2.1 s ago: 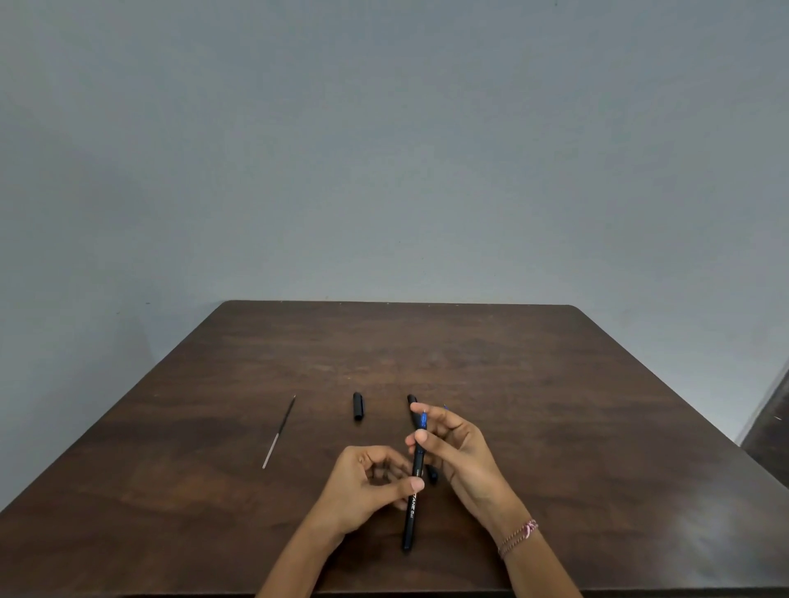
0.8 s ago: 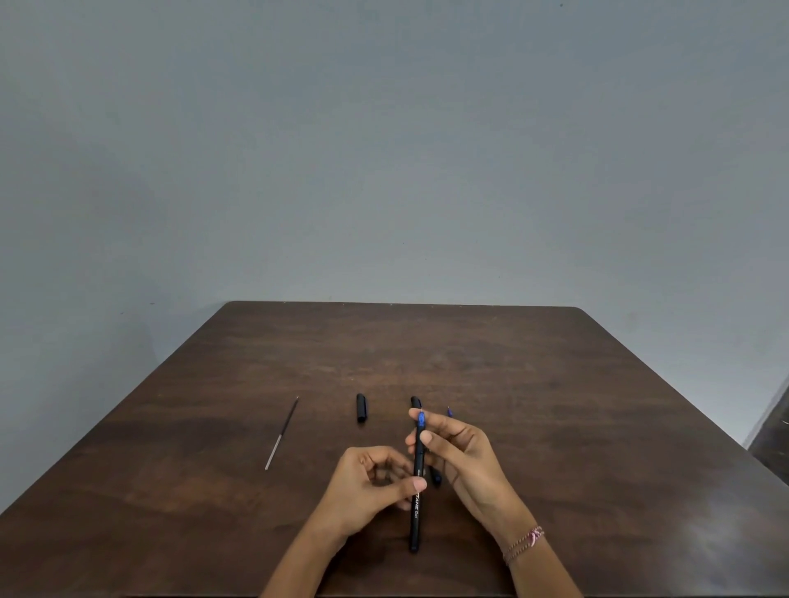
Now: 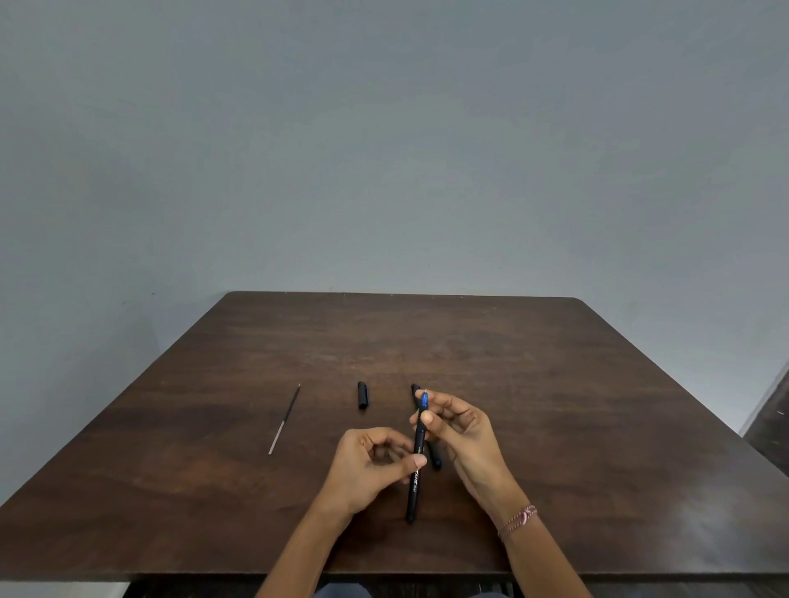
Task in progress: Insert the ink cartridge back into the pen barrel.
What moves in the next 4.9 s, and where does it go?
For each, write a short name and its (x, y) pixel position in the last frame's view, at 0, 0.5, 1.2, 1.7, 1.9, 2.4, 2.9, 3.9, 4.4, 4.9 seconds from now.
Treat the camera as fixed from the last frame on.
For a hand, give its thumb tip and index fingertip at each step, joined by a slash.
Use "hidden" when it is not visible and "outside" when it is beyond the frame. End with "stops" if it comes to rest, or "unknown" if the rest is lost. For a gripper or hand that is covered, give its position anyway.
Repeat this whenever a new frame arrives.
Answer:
black pen with blue tip: (417, 460) (377, 425) (376, 426) (396, 441) (406, 456) (409, 467) (416, 456) (427, 426) (439, 419) (442, 421)
black pen cap with blue clip: (362, 396) (362, 396) (388, 390) (409, 385) (440, 386) (451, 390) (440, 396) (449, 387) (459, 389) (463, 391)
left hand: (424, 459)/(419, 451) (383, 423)/(377, 419) (383, 424)/(380, 422) (405, 439)/(400, 437) (411, 455)/(410, 451) (419, 468)/(417, 463) (417, 468)/(416, 462) (416, 458)/(418, 437) (418, 472)/(419, 436) (418, 471)/(420, 439)
right hand: (424, 408)/(414, 393) (382, 378)/(368, 368) (360, 406)/(367, 399) (408, 391)/(414, 372) (438, 389)/(444, 363) (454, 393)/(460, 370) (443, 398)/(446, 374) (426, 412)/(454, 370) (432, 406)/(466, 369) (431, 411)/(470, 372)

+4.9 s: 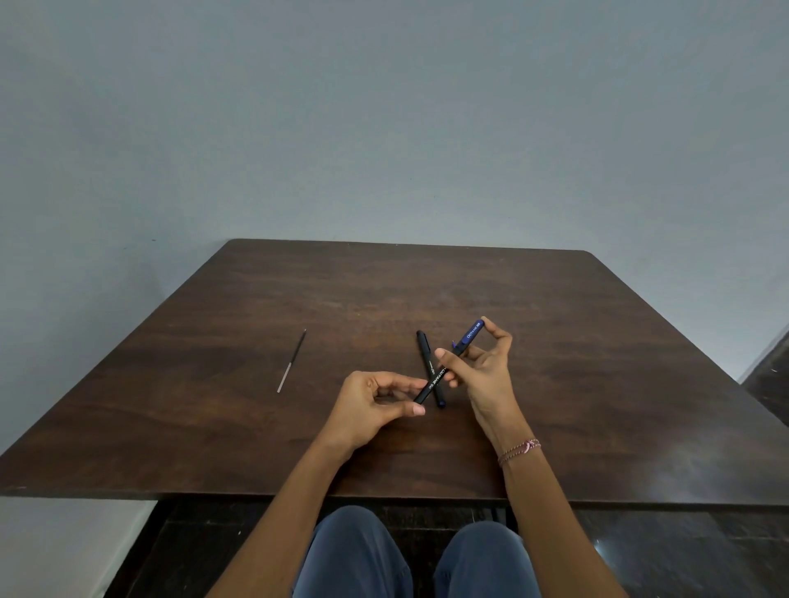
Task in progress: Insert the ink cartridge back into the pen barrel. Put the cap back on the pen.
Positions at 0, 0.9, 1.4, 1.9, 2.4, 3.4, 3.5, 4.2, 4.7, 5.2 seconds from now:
black pen with blue tip: (449, 363) (485, 349) (557, 359) (548, 354) (557, 356) (555, 363) stops
black pen cap with blue clip: (470, 335) (494, 322) (550, 336) (539, 337) stops
black pen barrel with blue ink cartridge: (432, 369) (432, 369) (432, 369) (432, 369) (432, 369) (432, 369) (430, 367) (415, 344) (411, 342) (404, 354)
black pen cap with blue clip: (423, 343) (423, 343) (423, 343) (423, 343) (423, 343) (423, 343) (422, 340) (410, 307) (409, 304) (399, 316)
left hand: (423, 410)/(426, 381) (483, 402)/(473, 378) (577, 411)/(563, 395) (574, 399)/(554, 384) (587, 389)/(556, 365) (458, 403)/(428, 360) (450, 402)/(425, 368) (415, 357)/(408, 338) (416, 360)/(396, 325) (376, 325)/(394, 309)
right hand: (437, 355)/(477, 319) (491, 313)/(497, 307) (568, 305)/(542, 325) (542, 311)/(542, 328) (548, 310)/(548, 333) (417, 340)/(430, 337) (419, 344)/(431, 337) (415, 327)/(425, 308) (410, 342)/(416, 324) (405, 349)/(406, 329)

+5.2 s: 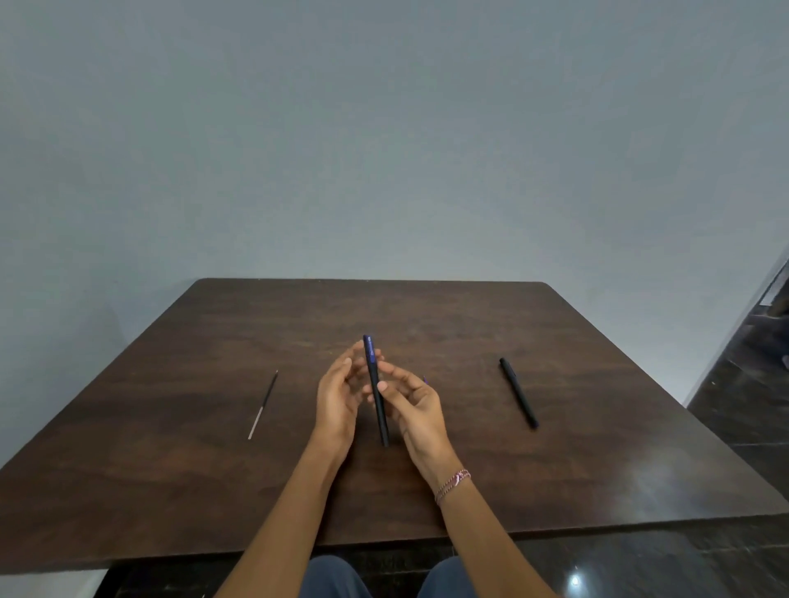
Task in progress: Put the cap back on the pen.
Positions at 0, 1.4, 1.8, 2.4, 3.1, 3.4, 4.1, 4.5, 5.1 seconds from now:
black pen barrel with blue ink cartridge: (376, 390) (362, 391) (361, 390) (353, 388) (369, 391) (381, 381) (377, 381) (378, 382) (361, 403)
black pen cap with blue clip: (370, 351) (353, 351) (342, 352) (327, 352) (311, 357) (346, 373) (348, 377) (347, 390) hidden
black pen grip section with blue tip: hidden hidden hidden hidden (354, 360) (370, 350) (365, 346) (367, 345) (360, 363)
left hand: (349, 362)/(365, 345) (354, 355)/(370, 351) (345, 355)/(357, 349) (333, 356)/(335, 351) (324, 356)/(320, 354) (355, 372)/(333, 357) (360, 373)/(332, 358) (347, 365)/(329, 353) (346, 355)/(363, 342)
right hand: (377, 385)/(377, 365) (358, 397)/(350, 407) (361, 393)/(347, 407) (358, 394)/(350, 415) (371, 388)/(368, 414) (380, 381)/(372, 404) (375, 381)/(364, 384) (376, 383)/(364, 379) (359, 403)/(348, 396)

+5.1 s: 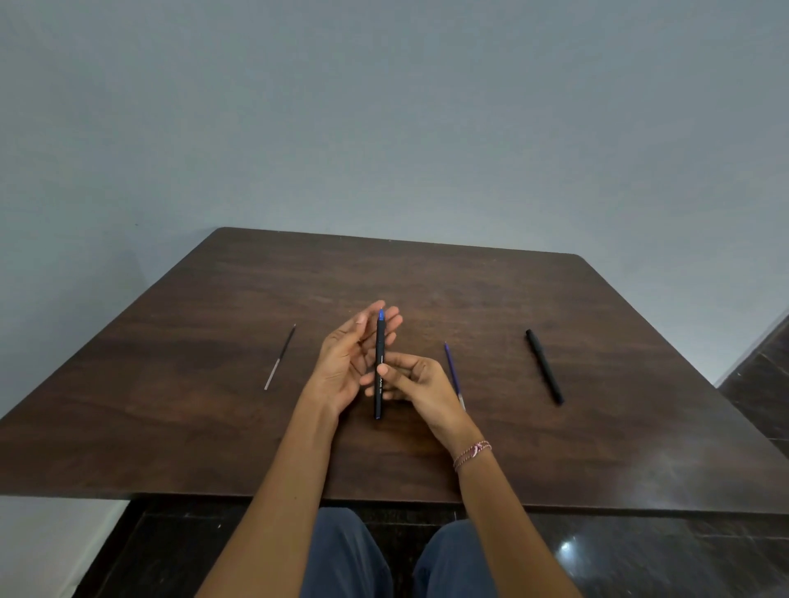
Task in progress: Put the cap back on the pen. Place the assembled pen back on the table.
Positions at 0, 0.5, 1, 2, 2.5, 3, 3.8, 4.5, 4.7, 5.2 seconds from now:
left hand: (367, 316)/(386, 304) (377, 324)/(389, 318) (384, 332)/(382, 323) (387, 332)/(394, 308) (370, 329)/(399, 317) (387, 329)/(394, 328) (383, 331)/(396, 312) (385, 332)/(388, 313) (371, 323)/(387, 310) (383, 332)/(384, 306)
right hand: (379, 367)/(366, 359) (375, 380)/(367, 367) (369, 387)/(374, 371) (373, 382)/(376, 364) stops

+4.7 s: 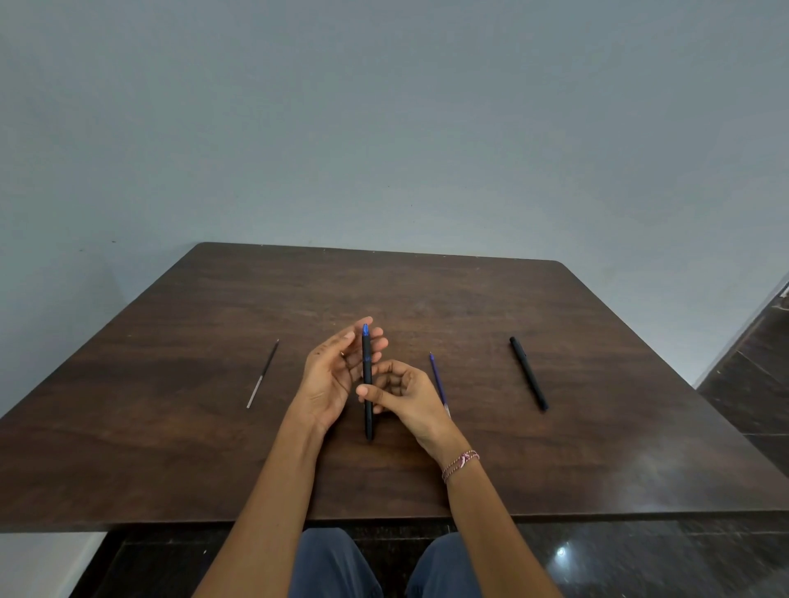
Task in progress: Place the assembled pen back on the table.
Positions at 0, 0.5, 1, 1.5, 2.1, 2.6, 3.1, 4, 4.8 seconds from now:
black pen barrel with blue ink cartridge: (367, 383) (367, 385) (366, 385) (368, 385) (368, 386) (367, 390) (362, 397) (362, 399) (375, 378)
black pen grip section with blue tip: (366, 339) (364, 340) (365, 339) (365, 339) (365, 340) (362, 338) (341, 329) (315, 325) (328, 360)
left hand: (354, 335)/(370, 322) (366, 345)/(367, 319) (369, 348)/(370, 321) (361, 350)/(369, 322) (359, 347)/(368, 319) (362, 344)/(356, 316) (343, 335)/(331, 310) (319, 327)/(304, 311) (336, 358)/(324, 342)
right hand: (356, 391)/(361, 374) (356, 392)/(362, 375) (356, 392)/(361, 375) (356, 392)/(361, 374) (356, 391)/(365, 362) (356, 390)/(364, 361) (351, 398)/(355, 370) (348, 406)/(354, 373) (362, 381)/(375, 352)

